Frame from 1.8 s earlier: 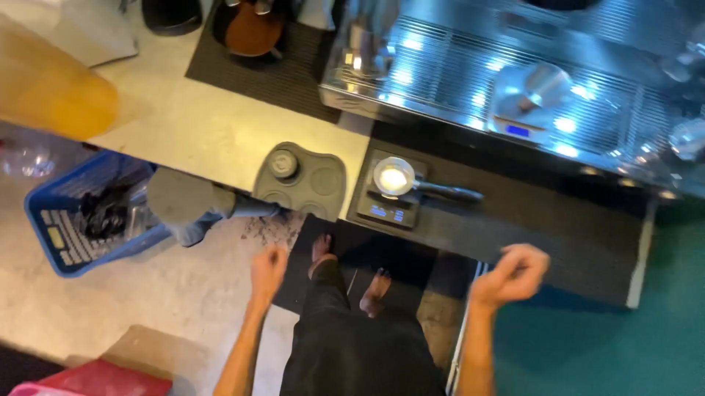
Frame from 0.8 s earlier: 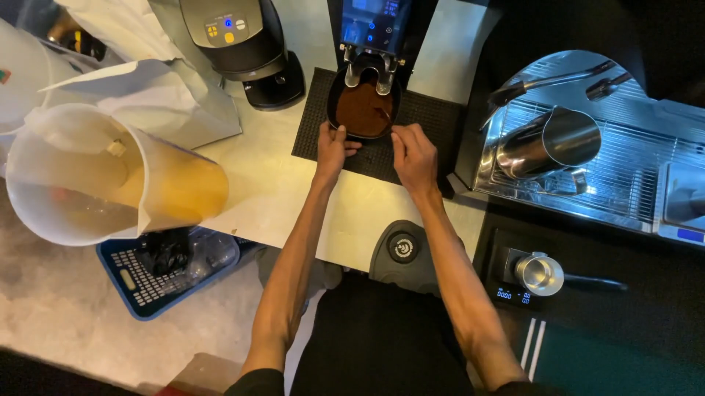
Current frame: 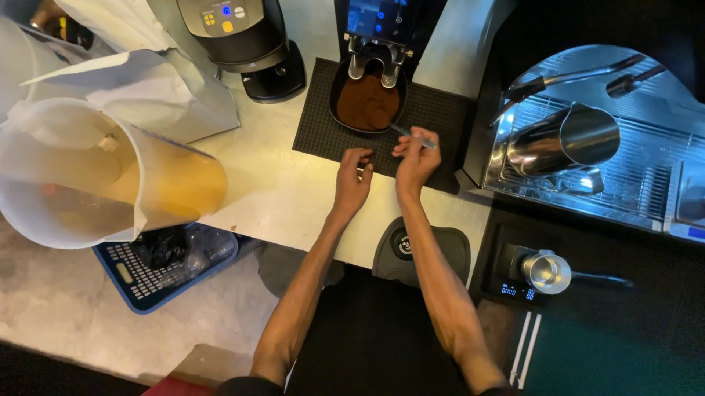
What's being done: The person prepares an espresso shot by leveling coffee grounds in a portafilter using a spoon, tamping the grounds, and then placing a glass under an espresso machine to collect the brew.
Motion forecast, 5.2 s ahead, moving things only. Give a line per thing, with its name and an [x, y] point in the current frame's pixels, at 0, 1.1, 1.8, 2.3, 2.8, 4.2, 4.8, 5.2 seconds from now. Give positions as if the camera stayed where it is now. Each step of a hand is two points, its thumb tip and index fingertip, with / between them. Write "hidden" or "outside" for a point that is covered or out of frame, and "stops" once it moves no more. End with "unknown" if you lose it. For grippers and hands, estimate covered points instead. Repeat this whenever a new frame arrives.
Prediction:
metal spoon: [403, 131] [591, 317] [490, 196] [400, 122] [415, 152] [413, 116] [420, 137] [516, 252]
left hand: [369, 163]/[372, 150] [500, 230]/[521, 232] [433, 217]/[440, 211] [326, 223]/[335, 215] [338, 173]/[360, 164] [346, 203]/[357, 204] [327, 200]/[343, 194] [442, 180]/[472, 177]
right hand: [419, 132]/[412, 130] [630, 345]/[614, 335] [507, 213]/[497, 208] [415, 121]/[406, 120] [445, 161]/[437, 154] [429, 129]/[423, 125] [449, 147]/[441, 141] [555, 285]/[544, 272]

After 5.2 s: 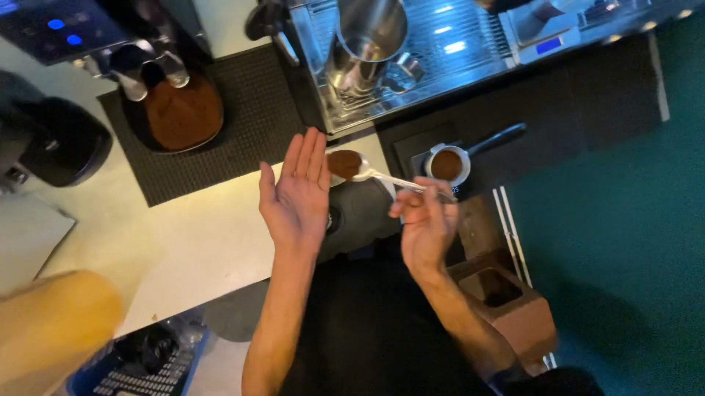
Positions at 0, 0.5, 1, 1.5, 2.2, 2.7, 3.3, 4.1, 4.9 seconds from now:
metal spoon: [388, 178] [484, 192] [615, 190] [191, 126] [267, 161] [484, 200] [356, 174] [208, 117] [497, 197]
left hand: [264, 163]/[299, 135] [321, 187]/[350, 157] [302, 183]/[333, 152] [179, 275]/[193, 231] [185, 220]/[206, 185] [333, 166]/[363, 148] [243, 214]/[270, 186] [181, 274]/[191, 243] [301, 192]/[322, 173]
right hand: [433, 188]/[420, 181] [489, 219]/[486, 209] [643, 254]/[641, 234] [211, 124]/[202, 124] [305, 153]/[294, 149] [493, 226]/[490, 222] [396, 192]/[384, 183] [226, 109]/[215, 110] [534, 218]/[524, 207]

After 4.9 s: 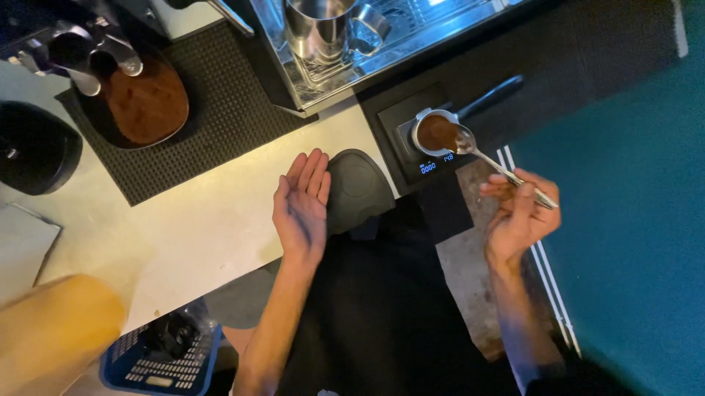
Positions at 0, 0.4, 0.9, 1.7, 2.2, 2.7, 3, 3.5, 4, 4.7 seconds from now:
metal spoon: [492, 164] [621, 154] [647, 151] [612, 163] [196, 130] [151, 107] [200, 130] [508, 159] [499, 150] [254, 120]
left hand: [281, 177]/[303, 154] [291, 176]/[311, 154] [298, 200]/[309, 173] [343, 246]/[326, 228] [247, 227]/[235, 214] [225, 209]/[218, 196] [196, 192]/[203, 174] [277, 174]/[293, 148] [370, 155]/[374, 132] [218, 221]/[230, 185]
right hand: [533, 184]/[522, 172] [627, 220]/[631, 200] [676, 212]/[676, 187] [634, 240]/[623, 211] [218, 130]/[212, 128] [180, 123]/[172, 121] [223, 150]/[214, 146] [544, 169]/[520, 167] [541, 153]/[523, 150] [304, 118]/[292, 113]

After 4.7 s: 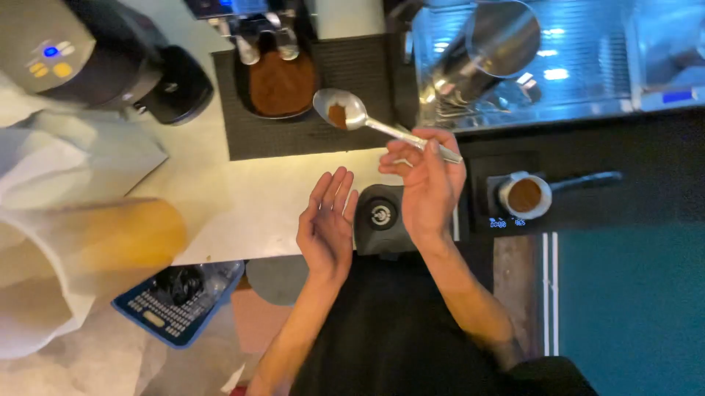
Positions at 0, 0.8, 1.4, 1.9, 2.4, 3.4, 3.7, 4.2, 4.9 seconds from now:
metal spoon: [386, 129] [598, 220] [584, 230] [600, 235] [485, 185] [624, 237] [572, 225] [592, 228] [570, 221]
left hand: [310, 202]/[327, 174] [377, 185]/[394, 171] [421, 191]/[434, 174] [415, 191]/[427, 174] [377, 185]/[389, 168] [440, 193]/[454, 179] [475, 193]/[485, 176] [469, 196]/[480, 180] [463, 197]/[473, 182]
right hand: [433, 143]/[418, 134] [632, 255]/[623, 235] [634, 254]/[612, 240] [657, 267]/[636, 252] [537, 200]/[522, 190] [670, 265]/[649, 248] [611, 236]/[588, 228] [645, 246]/[622, 234] [623, 233]/[599, 225]

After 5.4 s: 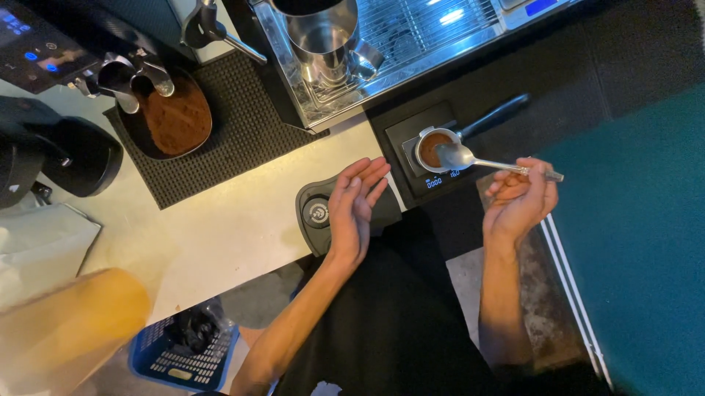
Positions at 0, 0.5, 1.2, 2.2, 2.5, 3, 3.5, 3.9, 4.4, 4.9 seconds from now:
metal spoon: [496, 165] [294, 142] [211, 126] stops
portafilter with black handle: [463, 134] [463, 134] [463, 134] [459, 218] [400, 247] [393, 264] [388, 259] [352, 274] stops
silver dosing ring: [438, 150] [438, 150] [438, 150] [434, 211] [384, 229] [386, 245] [382, 246] [374, 225] [364, 199] [364, 199]
round black coffee distributor with white logo: [317, 212] [317, 212] [317, 212] [317, 212] [317, 212] [317, 212] [317, 212] [320, 211] [343, 252] [338, 241]
left hand: [356, 179]/[367, 158] [207, 210]/[220, 170] [237, 249]/[243, 228] [436, 261]/[441, 258] [429, 285]/[417, 260] [410, 273]/[414, 278] [397, 262]/[406, 281] [361, 280]/[371, 299] stops
right hand: [543, 166]/[524, 164] [339, 149]/[318, 142] [243, 160]/[253, 132] [463, 240]/[462, 225] [405, 262]/[402, 251] [374, 270]/[380, 231] [382, 259]/[372, 232] [349, 221]/[319, 211] [355, 274]/[322, 259] [333, 280]/[331, 249]

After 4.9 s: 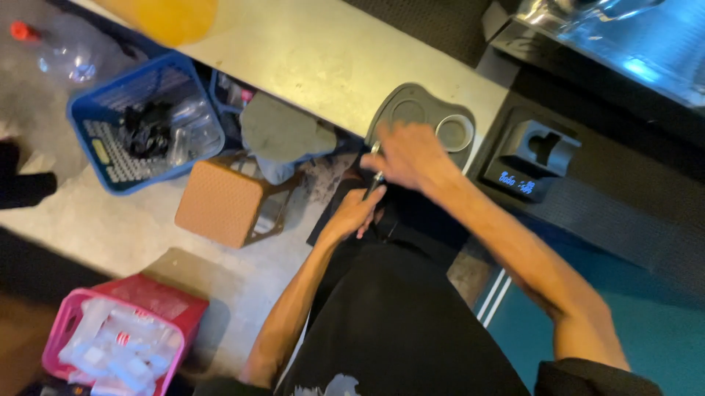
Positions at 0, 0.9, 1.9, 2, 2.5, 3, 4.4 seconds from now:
portafilter with black handle: [376, 181] [312, 33] outside outside outside [433, 57] outside
left hand: [385, 190]/[375, 214] [325, 51]/[317, 85] outside outside outside [440, 119]/[427, 117] [660, 222]/[647, 222]
right hand: [370, 166]/[392, 144] outside outside outside outside [409, 46]/[398, 56] outside

